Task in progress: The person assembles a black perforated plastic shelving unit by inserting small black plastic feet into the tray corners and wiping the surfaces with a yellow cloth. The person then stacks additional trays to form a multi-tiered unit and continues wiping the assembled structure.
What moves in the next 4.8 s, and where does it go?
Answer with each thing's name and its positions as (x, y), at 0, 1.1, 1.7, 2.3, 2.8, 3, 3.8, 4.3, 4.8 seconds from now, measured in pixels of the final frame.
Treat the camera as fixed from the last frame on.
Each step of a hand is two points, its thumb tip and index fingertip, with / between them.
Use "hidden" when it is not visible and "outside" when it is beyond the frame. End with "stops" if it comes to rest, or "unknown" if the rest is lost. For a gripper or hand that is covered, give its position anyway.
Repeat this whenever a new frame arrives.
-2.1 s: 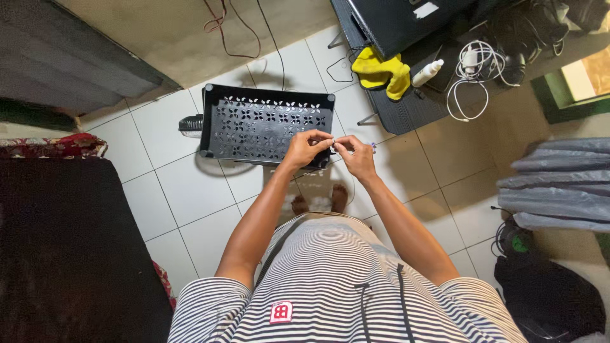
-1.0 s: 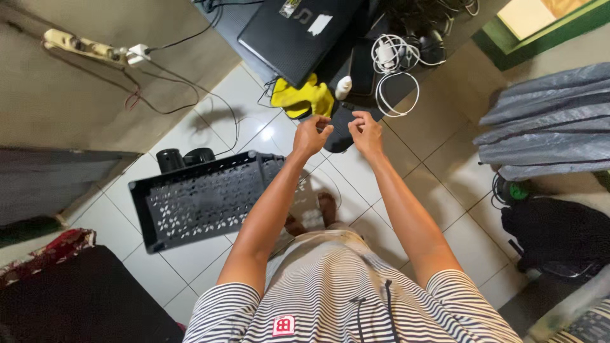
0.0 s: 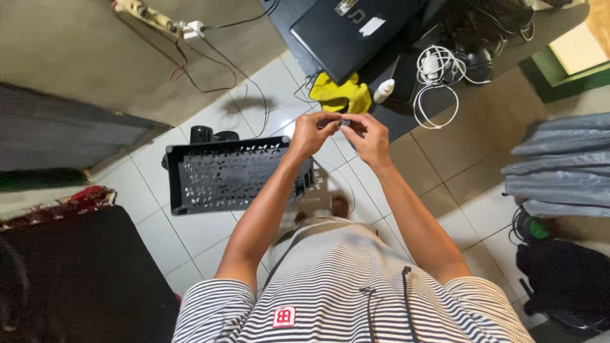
black perforated plastic shelving unit: (232, 176) (232, 176) (232, 176) (232, 176) (232, 176) (232, 176) (226, 174) (228, 172) (244, 160)
yellow cloth: (340, 94) (340, 94) (340, 94) (340, 94) (340, 94) (352, 95) (205, 192) (195, 199) (210, 189)
small white spray bottle: (384, 91) (384, 91) (384, 91) (384, 91) (384, 91) (397, 84) (273, 158) (262, 171) (254, 167)
small lavender plastic tag: (345, 123) hidden hidden hidden hidden hidden (318, 179) stops
left hand: (338, 121)/(338, 115) (292, 165)/(295, 163) (297, 160)/(298, 159) (302, 163)/(295, 161) (356, 107)/(370, 87) (363, 113)/(368, 103) (188, 185)/(179, 180) (171, 198)/(164, 190) (195, 189)/(174, 179)
right hand: (342, 128)/(345, 115) (297, 174)/(291, 167) (303, 167)/(302, 162) (319, 159)/(320, 148) (392, 98)/(414, 74) (388, 91)/(402, 72) (266, 148)/(252, 120) (244, 172)/(240, 142) (243, 168)/(238, 153)

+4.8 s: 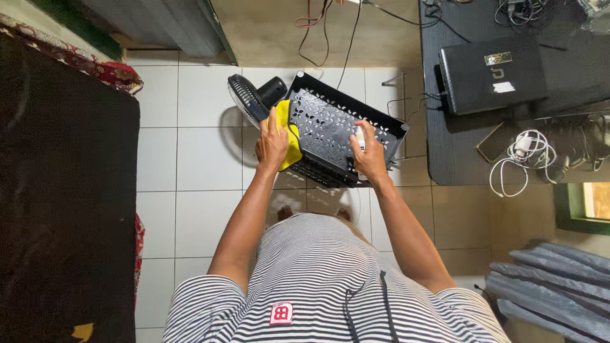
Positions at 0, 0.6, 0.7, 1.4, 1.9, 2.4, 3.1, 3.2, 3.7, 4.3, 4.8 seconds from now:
yellow cloth: (287, 136) (290, 130) (300, 123) (363, 144) (331, 116) (302, 92) (341, 151) (317, 142) (262, 106) (337, 162) (287, 120)
small white spray bottle: (360, 141) (406, 145) (411, 152) (420, 168) (396, 155) (379, 153) (371, 145) (361, 143) (322, 139) (379, 148) (364, 150)
left hand: (282, 127)/(271, 107) (286, 123)/(286, 115) (298, 120)/(299, 112) (369, 175)/(381, 161) (356, 143)/(354, 124) (306, 116)/(305, 91) (335, 170)/(343, 161) (301, 151)/(308, 142) (251, 121)/(255, 110) (366, 175)/(369, 173) (282, 113)/(281, 110)
right hand: (351, 135)/(356, 121) (397, 140)/(408, 124) (404, 147)/(414, 131) (412, 165)/(427, 147) (388, 155)/(401, 134) (372, 152)/(378, 131) (362, 147)/(368, 125) (352, 143)/(356, 122) (313, 138)/(314, 121) (370, 145)/(378, 124) (360, 148)/(363, 130)

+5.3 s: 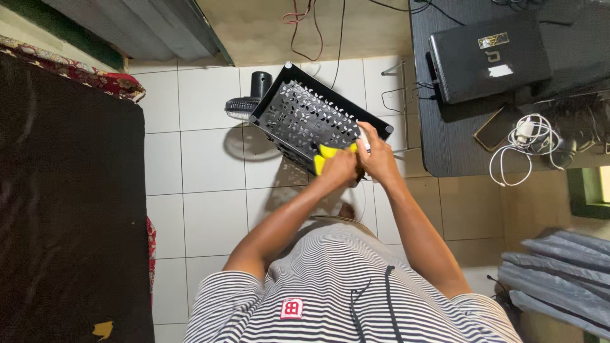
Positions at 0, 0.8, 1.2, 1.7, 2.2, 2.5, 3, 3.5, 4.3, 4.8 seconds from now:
black perforated plastic shelving unit: (319, 119) (321, 118) (315, 125) (319, 125) (350, 120) (362, 129) (365, 168) (363, 165) (340, 168) (348, 165)
yellow cloth: (330, 156) (333, 141) (310, 152) (244, 148) (280, 142) (288, 165) (295, 239) (296, 186) (294, 209) (306, 167)
small white spray bottle: (364, 139) (373, 138) (362, 141) (365, 143) (393, 164) (396, 178) (394, 206) (400, 209) (385, 223) (413, 212)
left hand: (352, 167)/(350, 162) (351, 161)/(364, 147) (304, 168)/(312, 164) (271, 140)/(261, 113) (307, 135)/(288, 122) (325, 157)/(302, 153) (324, 228)/(317, 211) (328, 208)/(312, 199) (298, 185)/(316, 172) (324, 210)/(316, 198)
right hand: (358, 142)/(361, 123) (366, 139)/(368, 121) (357, 142)/(360, 124) (357, 143)/(360, 124) (383, 163)/(392, 142) (386, 177)/(398, 159) (383, 207)/(392, 188) (390, 210)/(402, 192) (367, 225)/(386, 200) (405, 209)/(420, 189)

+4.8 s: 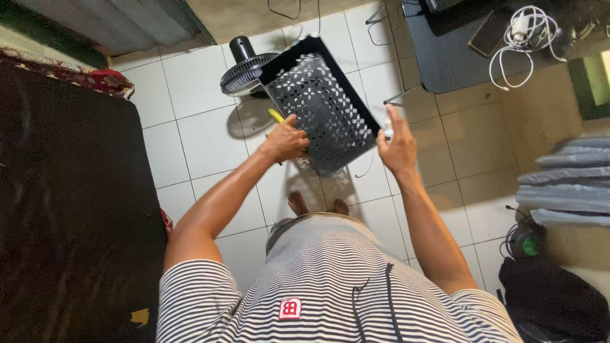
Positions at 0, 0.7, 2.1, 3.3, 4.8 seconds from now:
black perforated plastic shelving unit: (319, 107) (336, 112) (327, 91) (313, 88) (324, 84)
yellow cloth: (277, 118) (302, 169) (306, 125) (302, 129) (377, 78)
small white spray bottle: (388, 132) (434, 170) (403, 79) (466, 61) (500, 22)
left hand: (305, 158)/(296, 148) (321, 147)/(312, 146) (323, 102)/(311, 104) (302, 104)/(290, 104) (312, 117)/(321, 95)
right hand: (380, 132)/(390, 106) (382, 164)/(393, 143) (377, 88)/(398, 72) (446, 68)/(458, 58) (361, 82)/(379, 62)

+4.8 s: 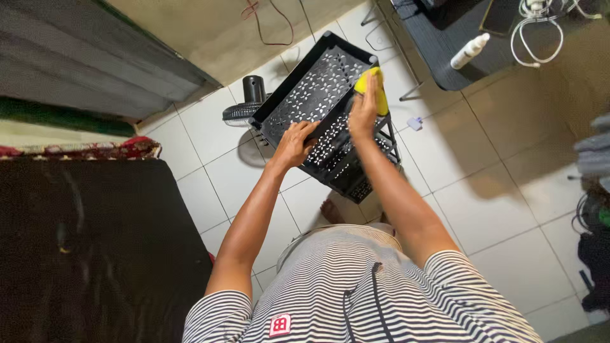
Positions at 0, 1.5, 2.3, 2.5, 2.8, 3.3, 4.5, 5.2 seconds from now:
black perforated plastic shelving unit: (319, 110) (353, 104) (312, 104) (313, 101) (302, 105) (297, 106) (342, 122) (300, 136)
yellow cloth: (373, 90) (347, 141) (351, 138) (341, 124) (324, 118) (320, 112) (408, 123) (345, 89)
left hand: (314, 144)/(318, 122) (324, 162)/(330, 143) (323, 154)/(323, 147) (324, 154)/(324, 148) (317, 149)/(317, 144) (318, 149)/(316, 143) (346, 181)/(342, 170) (306, 163)/(294, 159)
right hand: (358, 98)/(371, 74) (336, 144)/(365, 124) (331, 161)/(338, 132) (335, 124)/(336, 101) (322, 123)/(327, 104) (321, 102)/(327, 91) (420, 111)/(406, 120) (344, 92)/(337, 82)

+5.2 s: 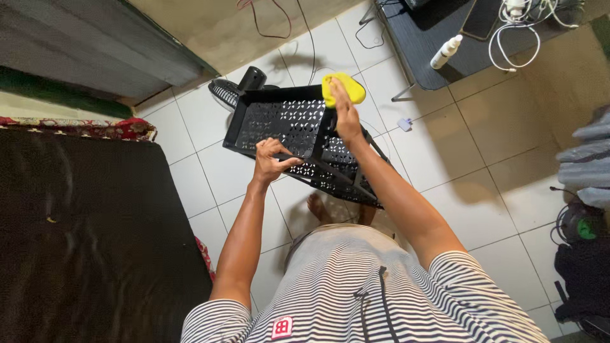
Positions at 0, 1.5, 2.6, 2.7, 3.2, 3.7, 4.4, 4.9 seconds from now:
black perforated plastic shelving unit: (295, 135) (302, 144) (322, 132) (322, 133) (323, 129) (325, 126) (318, 133) (293, 130)
yellow cloth: (343, 90) (339, 122) (393, 115) (392, 115) (342, 137) (366, 122) (362, 122) (315, 117)
left hand: (301, 164)/(288, 158) (309, 163)/(293, 159) (328, 163)/(319, 155) (315, 169)/(304, 162) (304, 169)/(301, 160) (303, 158)/(300, 163) (306, 168)/(297, 169) (307, 167)/(301, 169)
right hand: (342, 93)/(335, 81) (346, 128)/(328, 114) (369, 145)/(367, 128) (367, 145)/(368, 127) (311, 183)/(305, 160) (362, 158)/(340, 150) (350, 145)/(344, 135) (316, 154)/(310, 146)

